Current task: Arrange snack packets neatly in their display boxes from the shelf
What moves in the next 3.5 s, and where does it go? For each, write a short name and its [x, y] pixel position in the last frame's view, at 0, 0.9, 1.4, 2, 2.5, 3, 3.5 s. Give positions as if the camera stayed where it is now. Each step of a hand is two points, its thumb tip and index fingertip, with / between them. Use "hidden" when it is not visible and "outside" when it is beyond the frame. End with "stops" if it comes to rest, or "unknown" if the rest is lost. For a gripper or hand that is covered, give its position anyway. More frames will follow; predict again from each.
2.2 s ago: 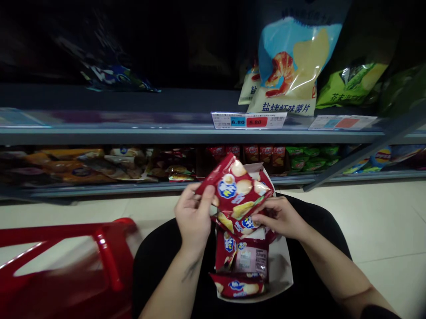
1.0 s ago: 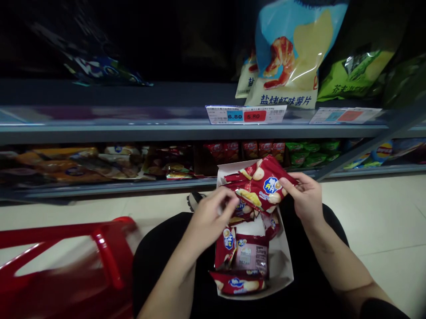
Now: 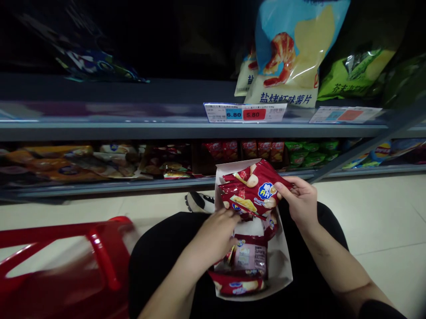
red snack packet: [261, 187] [257, 189] [240, 226] [237, 221] [238, 225] [238, 226] [241, 228]
red snack packet: [228, 254] [224, 243] [207, 227] [177, 200] [184, 199] [201, 196] [230, 193]
left hand: [236, 242]/[242, 226] [222, 237]/[223, 237] unknown
right hand: [275, 184]/[277, 180] [271, 186]/[273, 182] [248, 210]/[248, 207] [242, 211]/[242, 205] [238, 233]/[226, 209] [234, 233]/[225, 207] [246, 209]/[249, 211]

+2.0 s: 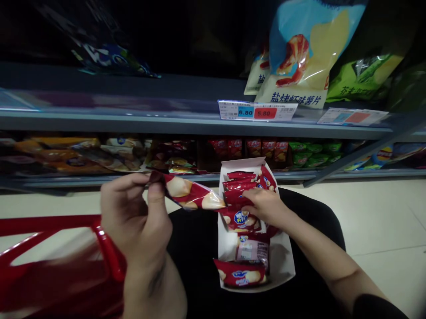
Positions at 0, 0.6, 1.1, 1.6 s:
red snack packet: [190, 193] [196, 192] [212, 191] [239, 189]
left hand: [160, 185]/[148, 174] [167, 186]/[156, 177] [191, 185]/[191, 178] [220, 185]/[215, 179]
right hand: [246, 208]/[246, 202] [242, 229]/[231, 205] [239, 229]/[230, 204] [253, 206]/[255, 208]

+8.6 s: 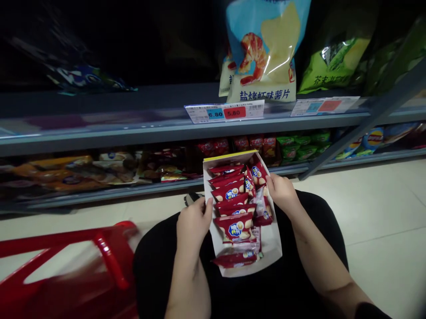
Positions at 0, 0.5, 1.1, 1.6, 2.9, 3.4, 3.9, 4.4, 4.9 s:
white and yellow cardboard display box: [242, 214] [245, 225] stops
red snack packet: [236, 228] [236, 228] [235, 221] [239, 245] [241, 236] [242, 236] [241, 235] [242, 240] [241, 239]
left hand: [212, 202]/[211, 211] [212, 200]/[211, 209] [228, 214]/[233, 209] [228, 251]/[243, 229] [233, 236]/[245, 231] [232, 236]/[243, 232] [234, 235]/[244, 231] [233, 238]/[243, 235] [233, 237]/[244, 232]
right hand: [268, 179]/[268, 186] [263, 182]/[264, 190] [244, 188]/[236, 190] [241, 212]/[234, 206] [232, 168]/[232, 169] [227, 168]/[228, 169] [223, 176]/[218, 173] [224, 174]/[224, 175] [228, 172]/[230, 175]

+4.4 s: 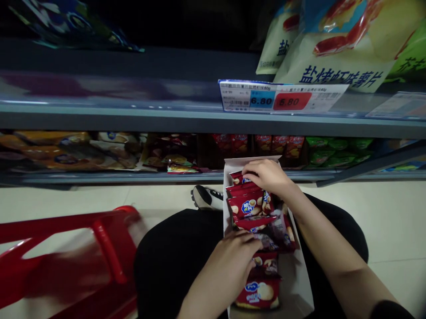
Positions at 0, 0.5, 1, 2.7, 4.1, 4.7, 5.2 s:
red snack packet: [253, 224] [253, 224] [253, 224] [247, 223] [243, 214] [250, 218] [247, 217]
red snack packet: [264, 265] [263, 265] [263, 266] [262, 264] [260, 251] [254, 245] [254, 245]
left hand: [252, 258]/[263, 257] [252, 258]/[265, 253] [251, 258]/[265, 253] [249, 258]/[264, 253] [248, 245]/[258, 234] [248, 218]/[251, 211] [245, 209]/[247, 209]
right hand: [243, 176]/[242, 177] [247, 174]/[248, 176] [241, 186]/[243, 187] [252, 218]/[252, 220] [252, 204]/[248, 201] [259, 219]/[251, 208] [257, 223]/[258, 215]

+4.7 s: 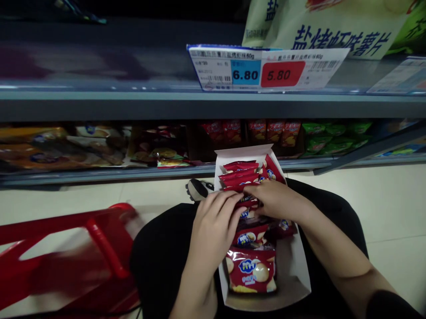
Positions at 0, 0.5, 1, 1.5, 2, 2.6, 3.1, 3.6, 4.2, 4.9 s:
red snack packet: [250, 237] [250, 237] [248, 235] [246, 234] [245, 229] stops
red snack packet: hidden hidden hidden hidden hidden [253, 280] [248, 272] [257, 251] [275, 211] [277, 217]
red snack packet: [252, 270] [252, 270] [252, 270] [252, 270] [252, 270] [246, 256] [250, 248] [251, 242] [256, 272] [256, 272]
left hand: [242, 210]/[245, 202] [239, 201]/[242, 200] [239, 234]/[244, 230] [239, 230]/[240, 226] [237, 215]/[238, 218] [239, 237]/[241, 239] [246, 233]/[246, 222] [243, 243]/[255, 220] [254, 238]/[247, 211] [253, 239]/[256, 240]
right hand: [255, 209]/[246, 199] [253, 214]/[254, 206] [268, 209]/[258, 208] [254, 206]/[254, 210] [258, 215]/[256, 215] [288, 230]/[281, 234] [259, 277]/[257, 284] unknown

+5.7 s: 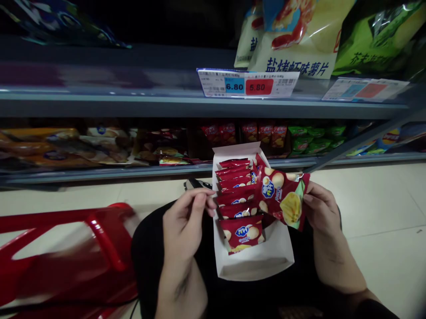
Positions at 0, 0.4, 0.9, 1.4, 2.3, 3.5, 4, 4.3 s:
red snack packet: [282, 196] [246, 189] [230, 232] [241, 251] [244, 244] [242, 240] stops
red snack packet: [242, 234] [242, 234] [242, 234] [242, 234] [243, 220] [237, 224] stops
red snack packet: [264, 199] [264, 199] [264, 199] [264, 199] [267, 201] [243, 260] [243, 264] [239, 261]
left hand: [205, 192]/[214, 192] [222, 207]/[225, 202] [203, 237]/[203, 226] [223, 250]/[226, 251] [233, 225]/[238, 220] [227, 245]/[235, 245] [228, 257]/[233, 266] [230, 259]/[232, 261]
right hand: [300, 194]/[300, 201] [280, 211]/[276, 213] [257, 225]/[252, 215] [256, 222]/[253, 217] [283, 202]/[269, 206] [262, 256]/[267, 259] [258, 258]/[257, 259] [259, 264]/[253, 245]

